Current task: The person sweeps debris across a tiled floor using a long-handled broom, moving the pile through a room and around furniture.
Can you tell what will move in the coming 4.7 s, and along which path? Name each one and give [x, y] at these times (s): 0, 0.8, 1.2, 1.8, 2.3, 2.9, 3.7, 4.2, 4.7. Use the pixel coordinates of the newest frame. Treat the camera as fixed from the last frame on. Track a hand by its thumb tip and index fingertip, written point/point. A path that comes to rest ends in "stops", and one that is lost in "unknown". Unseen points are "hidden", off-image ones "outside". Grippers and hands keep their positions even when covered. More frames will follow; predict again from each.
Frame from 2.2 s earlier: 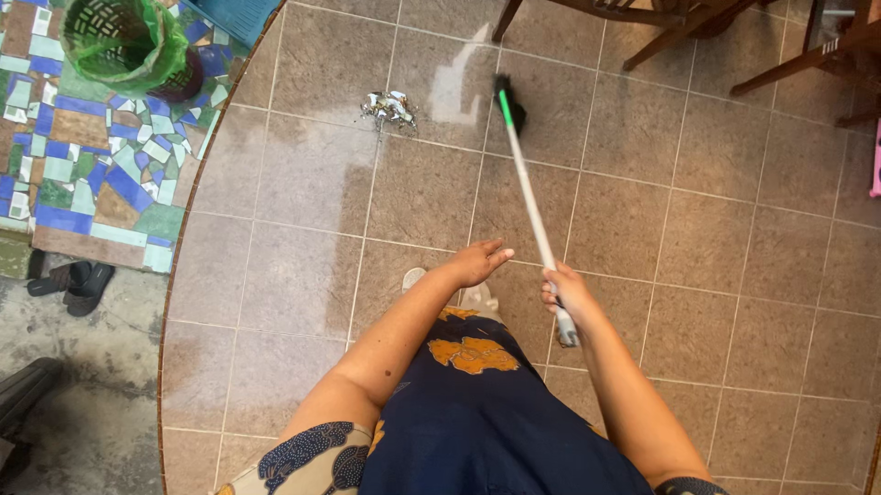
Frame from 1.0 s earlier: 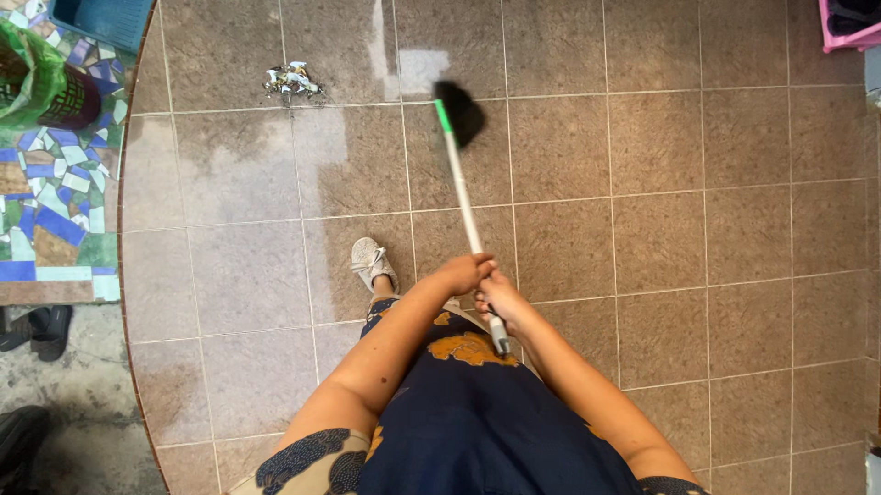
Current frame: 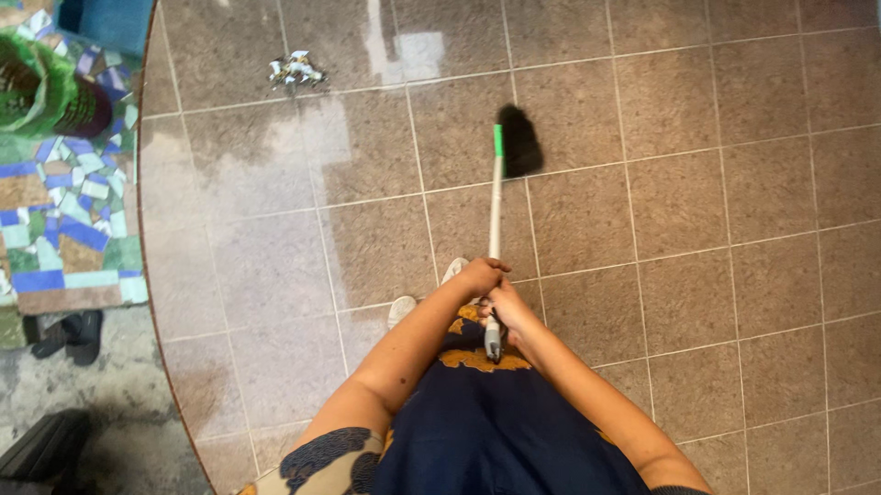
long-handled broom with green head and black bristles: [496, 220] [490, 254] [412, 258] [586, 258] [548, 269] [676, 243] [567, 165] [639, 151] [557, 99]
left hand: [498, 276]/[506, 270] [497, 311]/[493, 304] [432, 307]/[423, 308] [578, 323]/[564, 310] [549, 310]/[537, 314] [655, 313]/[632, 298] [578, 229]/[566, 233] [622, 213]/[608, 199] [578, 164]/[543, 148]
right hand: [484, 283]/[485, 279] [464, 349]/[466, 333] [412, 349]/[413, 341] [569, 374]/[579, 338] [553, 358]/[551, 344] [675, 377]/[677, 339] [613, 267]/[604, 238] [627, 233]/[632, 206] [614, 188]/[600, 163]

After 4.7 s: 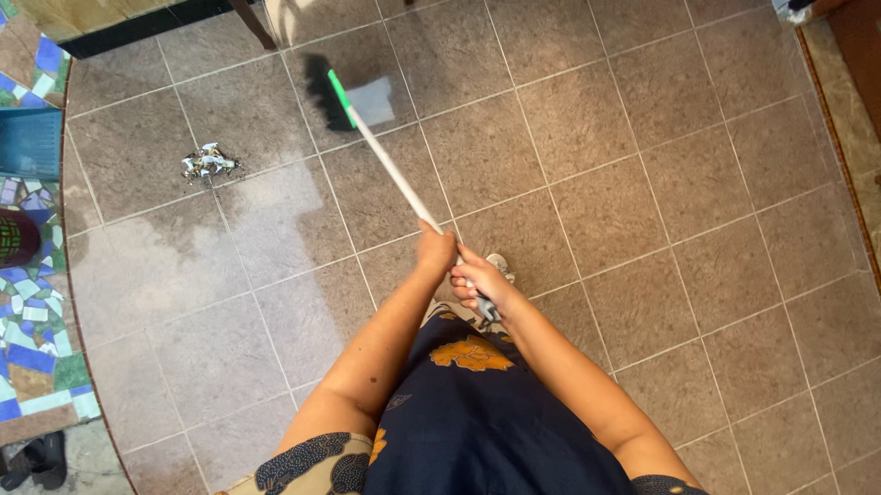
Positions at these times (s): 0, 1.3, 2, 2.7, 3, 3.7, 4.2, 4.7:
long-handled broom with green head and black bristles: [402, 183] [512, 79] [406, 63] [390, 54] outside outside [420, 45] [479, 42]
left hand: [449, 232]/[417, 220] [543, 147]/[510, 139] [461, 118]/[435, 121] [450, 106]/[431, 115] [479, 59]/[455, 63] [487, 37]/[459, 55] [471, 83]/[463, 91] [532, 85]/[501, 94]
right hand: [456, 271]/[449, 242] [564, 179]/[559, 142] [485, 129]/[472, 106] [464, 101]/[450, 80] [495, 59]/[486, 31] [528, 21]/[502, 2] [502, 77]/[477, 62] [574, 93]/[549, 69]

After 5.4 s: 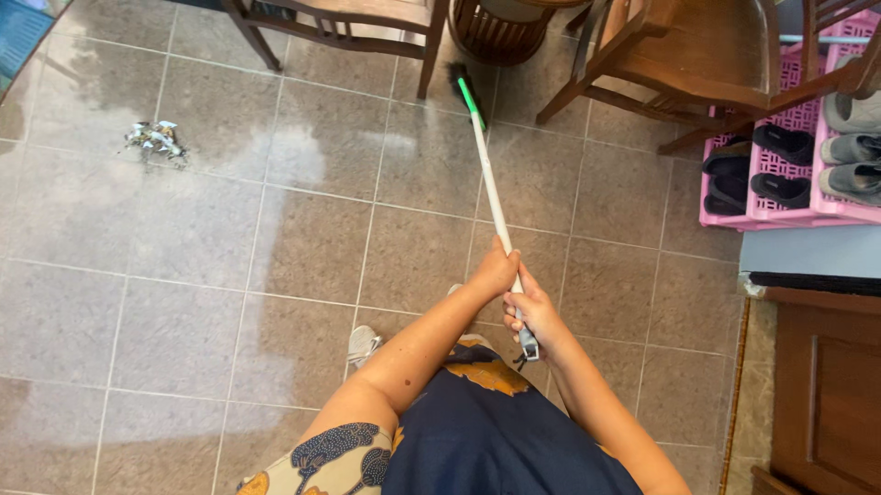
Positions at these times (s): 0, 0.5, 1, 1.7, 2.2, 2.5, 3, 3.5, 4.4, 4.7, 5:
long-handled broom with green head and black bristles: [494, 199] [523, 95] [503, 131] [447, 237] [427, 238] [478, 256] [374, 249] [435, 294] [460, 287] [397, 297] [363, 245]
left hand: [517, 253]/[504, 244] [528, 176]/[509, 164] [530, 191]/[510, 179] [486, 286]/[471, 271] [469, 296]/[446, 273] [496, 303]/[497, 303] [421, 291]/[412, 289] [458, 319]/[458, 314] [469, 328]/[466, 311] [420, 324]/[420, 317] [409, 295]/[387, 276]
right hand: [506, 296]/[512, 256] [536, 170]/[544, 140] [532, 197]/[532, 172] [491, 338]/[490, 294] [463, 356]/[468, 309] [469, 355]/[479, 315] [423, 347]/[419, 306] [423, 397]/[426, 357] [436, 406]/[454, 354] [398, 396]/[407, 349] [402, 371]/[406, 324]

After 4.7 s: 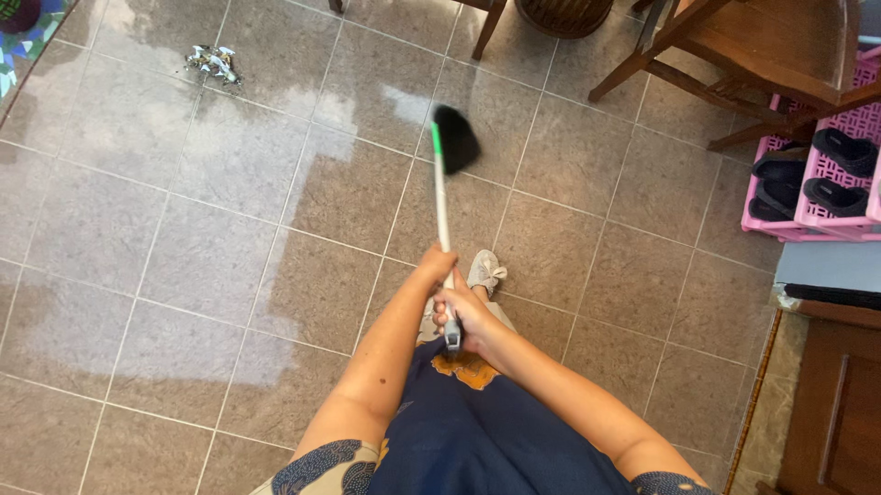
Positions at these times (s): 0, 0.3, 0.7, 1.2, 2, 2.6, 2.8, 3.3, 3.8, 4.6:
long-handled broom with green head and black bristles: [442, 217] [420, 153] [455, 161] [408, 77] [396, 136] [413, 319] [442, 381] [468, 323] [455, 278] [487, 266]
left hand: [456, 256]/[455, 251] [453, 219]/[431, 200] [470, 211]/[467, 203] [458, 132]/[426, 128] [448, 162]/[432, 156] [444, 288]/[452, 291] [456, 341]/[464, 336] [497, 262]/[489, 295] [496, 228]/[476, 254] [511, 214]/[496, 239]
right hand: [438, 298]/[449, 261] [447, 270]/[454, 232] [445, 247]/[454, 212] [477, 148]/[465, 123] [488, 200]/[462, 162] [526, 323]/[484, 303] [537, 373]/[496, 357] [542, 272]/[515, 269] [562, 239]/[536, 242] [583, 218]/[552, 224]

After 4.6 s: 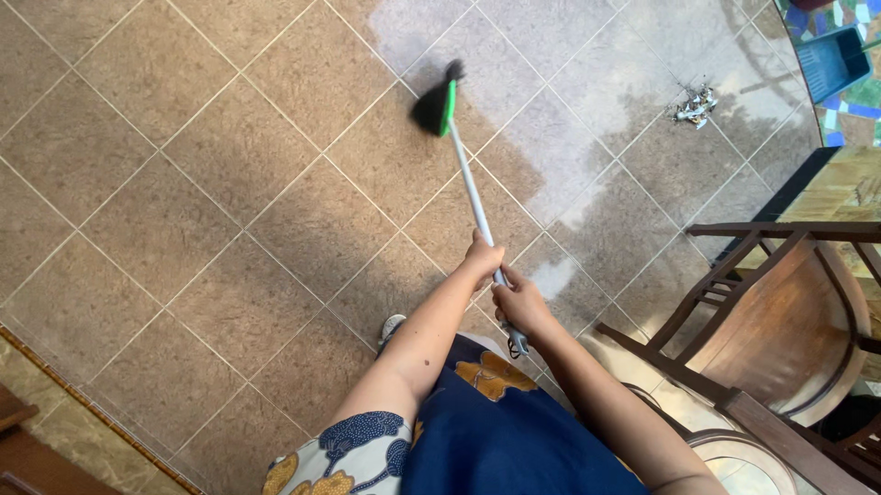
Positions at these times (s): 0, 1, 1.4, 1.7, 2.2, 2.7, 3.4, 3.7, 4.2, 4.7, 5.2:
long-handled broom with green head and black bristles: [474, 197] [325, 274] [281, 299] [304, 291] [457, 252] [434, 295] [519, 258] [452, 301] [523, 260] [296, 240] [374, 236]
left hand: [500, 249]/[478, 230] [375, 278]/[373, 280] [337, 282]/[335, 285] [358, 285]/[357, 291] [479, 263]/[470, 252] [467, 295]/[447, 270] [526, 259]/[521, 248] [491, 281]/[473, 287] [539, 266]/[524, 271] [353, 232]/[348, 228] [424, 241]/[418, 252]
right hand: [493, 290]/[493, 266] [393, 338]/[378, 331] [307, 438]/[300, 422] [335, 410]/[350, 413] [470, 378]/[476, 387] [518, 330]/[521, 349] [597, 390]/[602, 402] [564, 343]/[568, 366] [525, 337]/[539, 351] [375, 299]/[389, 317] [386, 277]/[400, 292]

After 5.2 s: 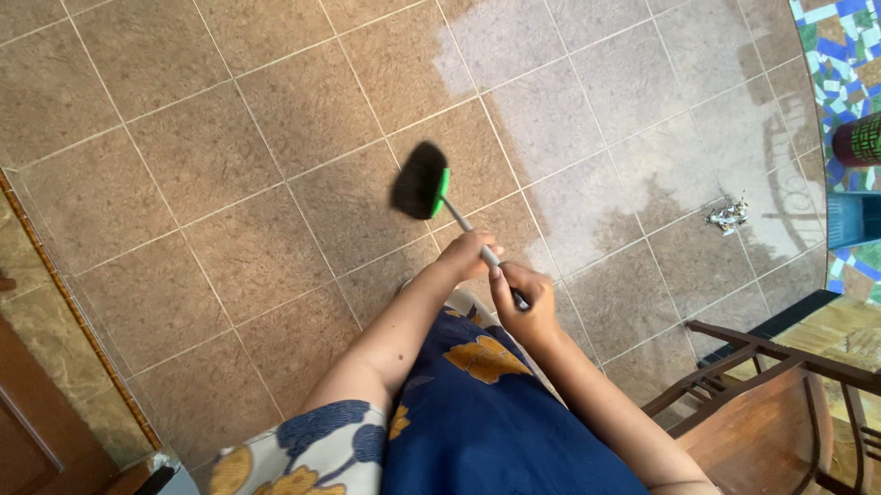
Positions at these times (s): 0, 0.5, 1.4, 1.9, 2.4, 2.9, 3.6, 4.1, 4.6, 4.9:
long-handled broom with green head and black bristles: [468, 230] [382, 181] [474, 100] [287, 68] [367, 72] outside [327, 36] outside outside outside
left hand: [497, 250]/[486, 257] [415, 191]/[419, 186] [489, 141]/[486, 134] [342, 97]/[338, 107] [393, 112]/[400, 111] [302, 51]/[304, 42] [345, 73]/[361, 80] outside outside/[388, 4] outside
right hand: [493, 271]/[498, 289] [400, 287]/[403, 290] [438, 159]/[451, 169] [340, 132]/[351, 139] [326, 118]/[342, 132] [231, 93]/[253, 104] [262, 89]/[284, 102] [189, 9]/[216, 13] outside outside

